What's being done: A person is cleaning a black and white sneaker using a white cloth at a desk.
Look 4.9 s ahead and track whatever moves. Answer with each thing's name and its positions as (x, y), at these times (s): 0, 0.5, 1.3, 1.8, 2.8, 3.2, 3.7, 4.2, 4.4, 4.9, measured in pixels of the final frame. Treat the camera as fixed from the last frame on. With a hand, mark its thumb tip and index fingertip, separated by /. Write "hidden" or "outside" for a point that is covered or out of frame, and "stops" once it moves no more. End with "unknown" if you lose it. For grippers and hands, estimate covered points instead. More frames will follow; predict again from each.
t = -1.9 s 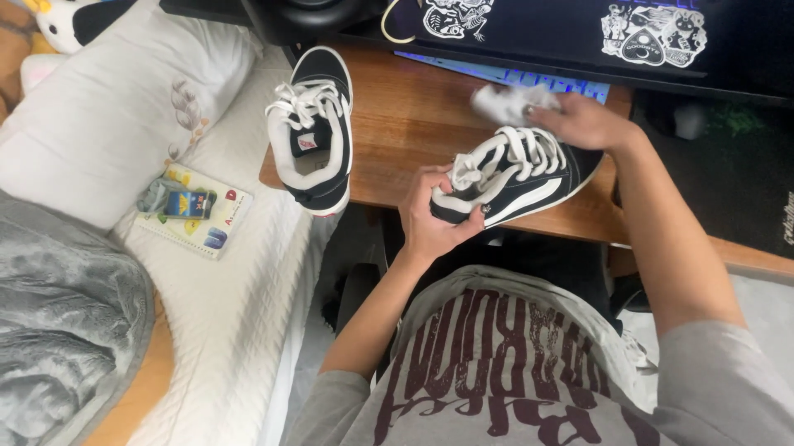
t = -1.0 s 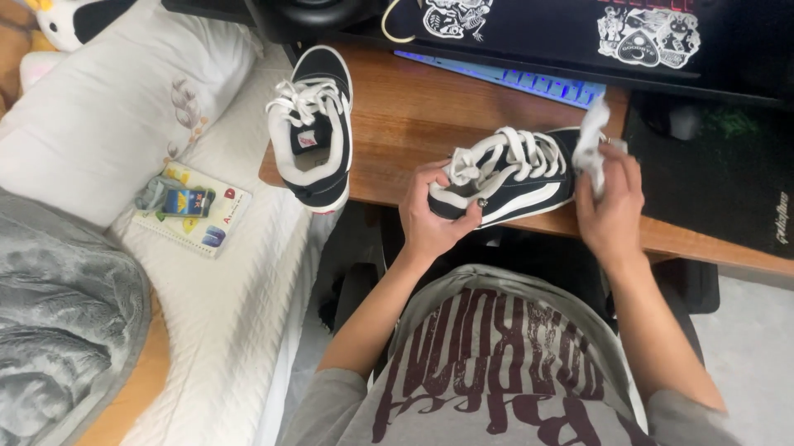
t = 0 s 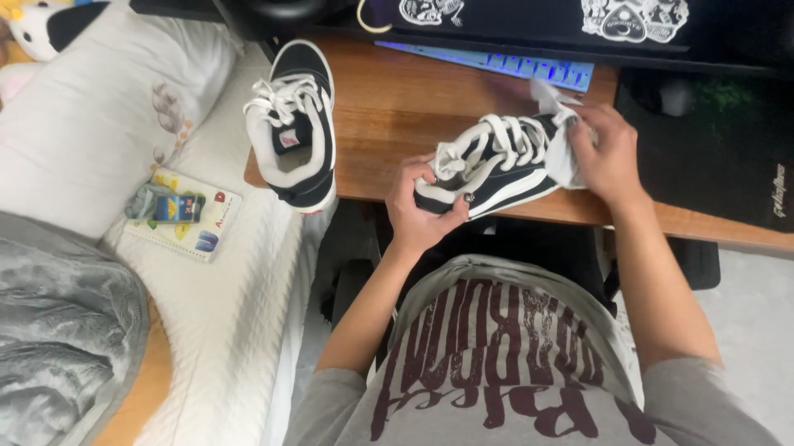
white cloth: (561, 134) (568, 143) (585, 143) (558, 106) (585, 125) (581, 143) (544, 122) (581, 123) (587, 140) (586, 136)
right hand: (574, 123)/(565, 111) (517, 115)/(504, 114) (572, 174)/(603, 136) (573, 105)/(566, 102) (586, 146)/(604, 114) (564, 179)/(588, 136) (528, 116)/(526, 115) (564, 123)/(569, 109) (578, 171)/(589, 131) (590, 162)/(603, 122)

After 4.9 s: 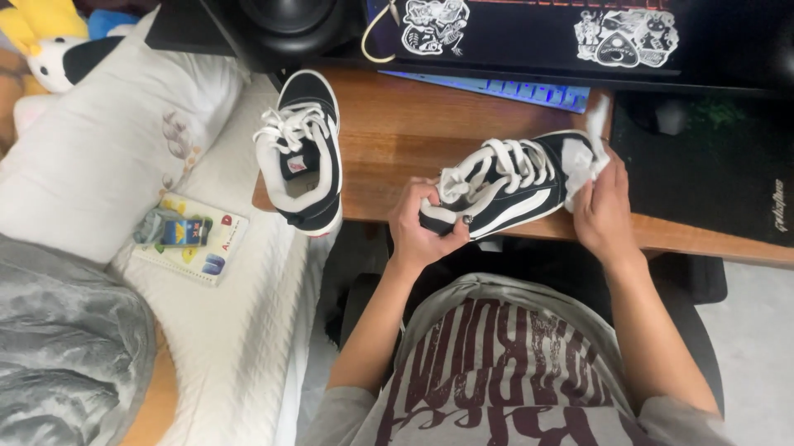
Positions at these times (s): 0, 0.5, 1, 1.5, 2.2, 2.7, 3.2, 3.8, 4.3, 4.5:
white cloth: (584, 154) (530, 130) (575, 124) (583, 182) (559, 153) (561, 164) (575, 165) (555, 133) (510, 139) (545, 141)
right hand: (589, 179)/(600, 141) (542, 131)/(539, 140) (585, 137)/(587, 154) (572, 209)/(589, 176) (545, 123)/(552, 144) (549, 128)/(552, 151) (554, 194)/(583, 154) (561, 130)/(564, 144) (522, 132)/(515, 145) (552, 135)/(549, 144)

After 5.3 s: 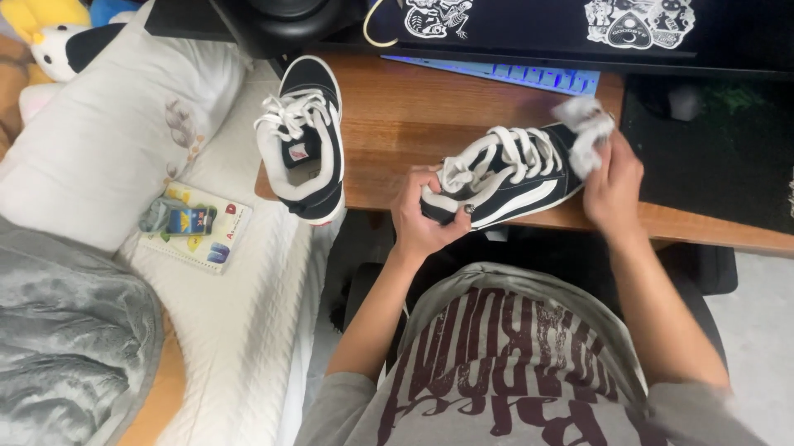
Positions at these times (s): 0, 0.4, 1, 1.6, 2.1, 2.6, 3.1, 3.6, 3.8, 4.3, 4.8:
white cloth: (586, 131) (571, 155) (593, 135) (581, 196) (552, 211) (567, 135) (531, 123) (606, 132) (607, 162) (569, 186) (577, 160)
right hand: (607, 143)/(594, 128) (528, 114)/(522, 130) (608, 139)/(595, 145) (569, 214)/(595, 181) (543, 224)/(550, 207) (577, 115)/(575, 100) (527, 117)/(521, 111) (623, 121)/(620, 110) (628, 167)/(630, 162) (558, 201)/(593, 163) (587, 115)/(563, 106)

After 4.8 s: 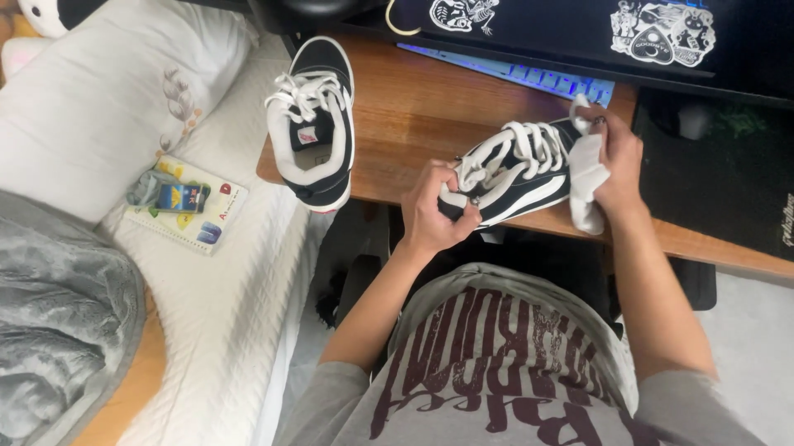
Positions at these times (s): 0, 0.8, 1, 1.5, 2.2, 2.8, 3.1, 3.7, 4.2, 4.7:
white cloth: (586, 167) (580, 191) (579, 190) (653, 113) (528, 119) (562, 125) (616, 153) (598, 186) (562, 140) (554, 138)
right hand: (600, 123)/(578, 111) (559, 239)/(585, 140) (573, 224)/(582, 176) (669, 132)/(683, 105) (538, 125)/(534, 133) (574, 121)/(579, 138) (619, 163)/(618, 169) (577, 205)/(604, 171) (556, 122)/(548, 124) (562, 124)/(567, 144)

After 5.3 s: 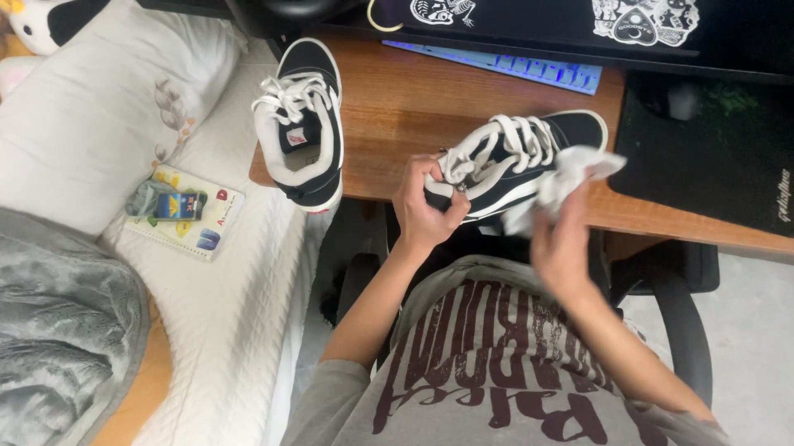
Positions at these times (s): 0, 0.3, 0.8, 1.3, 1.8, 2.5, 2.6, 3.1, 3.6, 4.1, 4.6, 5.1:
black and white sneaker: (512, 166) (516, 164) (520, 170) (525, 170) (524, 172) (532, 186) (531, 187) (531, 188) (530, 189) (527, 194) (525, 185) (524, 177)
white cloth: (564, 183) (497, 252) (593, 142) (493, 174) (620, 107) (583, 154) (587, 157) (614, 134) (629, 154) (587, 175) (624, 144) (555, 165)
left hand: (455, 192)/(437, 184) (459, 189)/(437, 181) (463, 166)/(443, 164) (454, 167)/(447, 167) (457, 168)/(451, 171) (469, 194)/(454, 191) (469, 193)/(455, 191) (464, 189)/(450, 189) (467, 197)/(454, 191) (469, 202)/(449, 196) (455, 182)/(442, 183) (454, 163)/(443, 162)
right hand: (533, 208)/(573, 164) (499, 271)/(503, 236) (591, 158)/(621, 122) (490, 206)/(491, 170) (633, 102)/(617, 108) (535, 121)/(526, 135) (537, 122)/(528, 135) (627, 121)/(615, 136) (648, 147)/(633, 163) (543, 137)/(540, 154) (637, 135)/(626, 150) (551, 186)/(573, 163)

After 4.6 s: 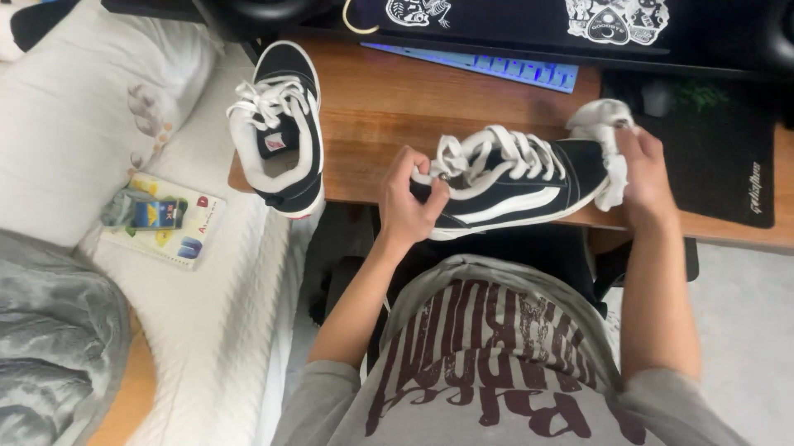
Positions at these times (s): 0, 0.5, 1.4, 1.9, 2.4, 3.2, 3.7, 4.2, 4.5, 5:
black and white sneaker: (509, 182) (507, 174) (498, 174) (508, 162) (494, 159) (492, 157) (491, 152) (467, 150) (465, 158) (470, 168)
white cloth: (604, 139) (538, 161) (593, 136) (403, 178) (590, 117) (494, 122) (530, 122) (516, 137) (526, 137) (538, 150)
left hand: (439, 180)/(425, 182) (437, 162)/(426, 161) (443, 171)/(440, 175) (407, 147)/(425, 159) (403, 138)/(423, 162) (396, 139)/(416, 159) (486, 197)/(468, 221) (522, 236)/(513, 213) (504, 213)/(504, 162) (497, 219)/(469, 164)
right hand: (616, 130)/(607, 144) (535, 182)/(555, 158) (607, 139)/(593, 133) (403, 221)/(397, 199) (604, 123)/(597, 114) (511, 167)/(494, 140) (537, 164)/(530, 134) (529, 163)/(518, 145) (540, 160)/(534, 145) (564, 163)/(562, 161)

